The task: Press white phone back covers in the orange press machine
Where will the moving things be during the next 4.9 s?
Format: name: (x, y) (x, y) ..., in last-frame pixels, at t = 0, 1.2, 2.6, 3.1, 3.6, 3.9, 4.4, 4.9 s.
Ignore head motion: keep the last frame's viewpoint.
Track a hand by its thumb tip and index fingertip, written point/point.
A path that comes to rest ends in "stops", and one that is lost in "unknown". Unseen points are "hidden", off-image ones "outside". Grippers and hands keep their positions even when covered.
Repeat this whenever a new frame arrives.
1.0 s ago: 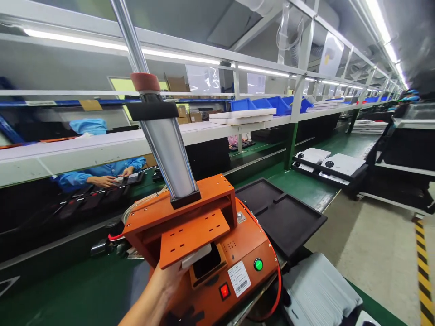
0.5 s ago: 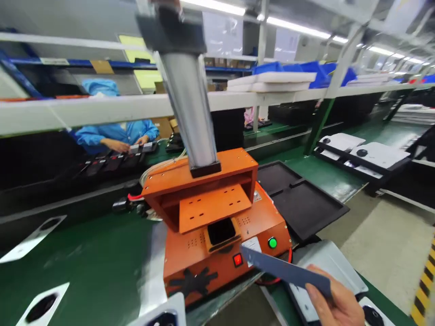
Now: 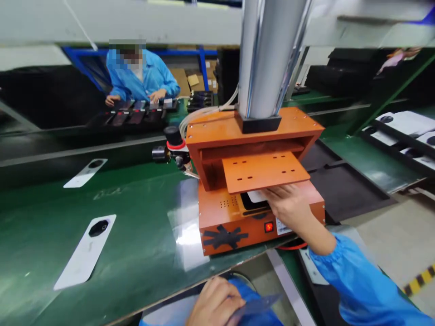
white phone back cover: (257, 306) (259, 279) (390, 312) hidden hidden hidden hidden hidden
white phone back cover: (260, 195) (257, 204) stops
left hand: (238, 307)/(246, 302) (230, 290)/(240, 285) outside unknown
right hand: (271, 193)/(261, 188) (269, 210)/(271, 191) outside unknown

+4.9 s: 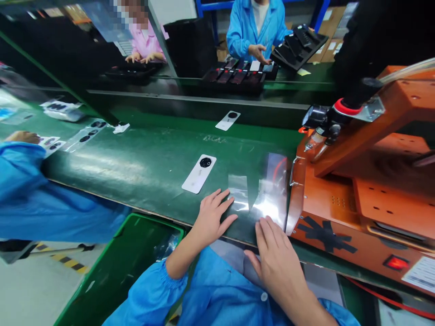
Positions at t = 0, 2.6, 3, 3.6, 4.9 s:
white phone back cover: (228, 120) hidden (231, 240) (211, 231) (216, 226)

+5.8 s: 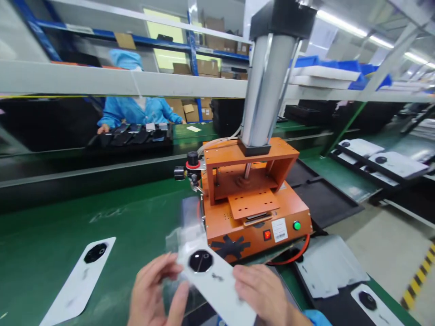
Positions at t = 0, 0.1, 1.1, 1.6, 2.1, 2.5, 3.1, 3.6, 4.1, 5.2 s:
white phone back cover: (257, 216) (257, 216) (259, 199) (262, 195) (255, 238) (247, 284) (243, 289) (251, 280) (251, 277) (308, 275)
white phone back cover: (217, 283) (247, 281) (284, 227) (281, 211) (277, 210) (250, 199) (246, 197) (253, 211) stops
left hand: (183, 275)/(171, 255) (210, 249)/(207, 234) (256, 183)/(251, 182) (254, 179)/(251, 181) unknown
right hand: (249, 310)/(237, 287) (278, 307)/(268, 286) (299, 245)/(295, 236) (292, 222)/(290, 213) (295, 222)/(288, 212) (270, 205)/(259, 197) (267, 208)/(255, 198) (284, 219)/(278, 204) (305, 244)/(299, 227) (316, 278)/(316, 271)

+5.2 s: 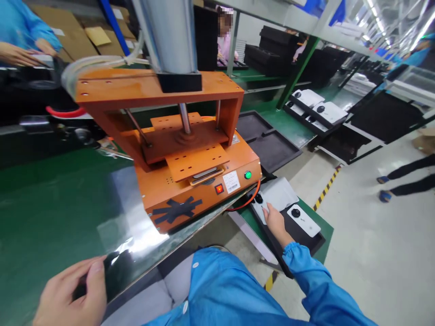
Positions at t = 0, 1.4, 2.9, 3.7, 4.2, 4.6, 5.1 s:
clear plastic film: (108, 226) (108, 226) (77, 283) (75, 299) outside outside hidden
left hand: (101, 265)/(105, 259) (6, 275)/(17, 261) (74, 292)/(68, 283) (69, 305)/(76, 298) unknown
right hand: (265, 209)/(266, 205) (160, 280)/(143, 289) (101, 273)/(121, 266) (80, 292)/(57, 306) (76, 318)/outside (85, 288)/(83, 289) (85, 287)/(85, 289)

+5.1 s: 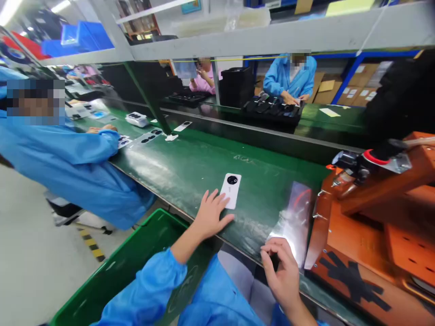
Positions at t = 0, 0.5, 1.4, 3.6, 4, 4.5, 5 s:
white phone back cover: (230, 191) (256, 231) (257, 235) outside outside outside outside
white phone back cover: outside outside outside outside outside outside (417, 271)
left hand: (235, 218)/(232, 200) (260, 273)/(262, 246) (250, 257)/(252, 241) (346, 252)/(348, 248) outside unknown
right hand: (265, 249)/(264, 250) (266, 207)/(266, 211) (259, 211)/(260, 218) outside outside outside outside

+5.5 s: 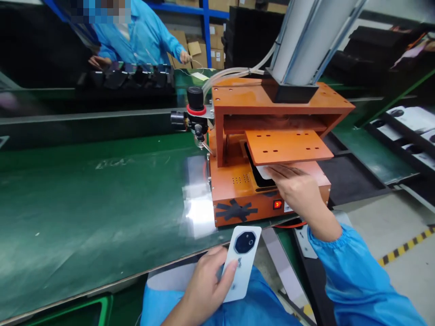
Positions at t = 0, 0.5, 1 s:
white phone back cover: (266, 170) (259, 166) (265, 170)
white phone back cover: (241, 262) (243, 258) (253, 242)
left hand: (237, 262)/(236, 275) (235, 261)/(230, 277) (234, 252)/(238, 254)
right hand: (277, 178)/(264, 170) (272, 183)/(262, 172) (303, 210)/(307, 198)

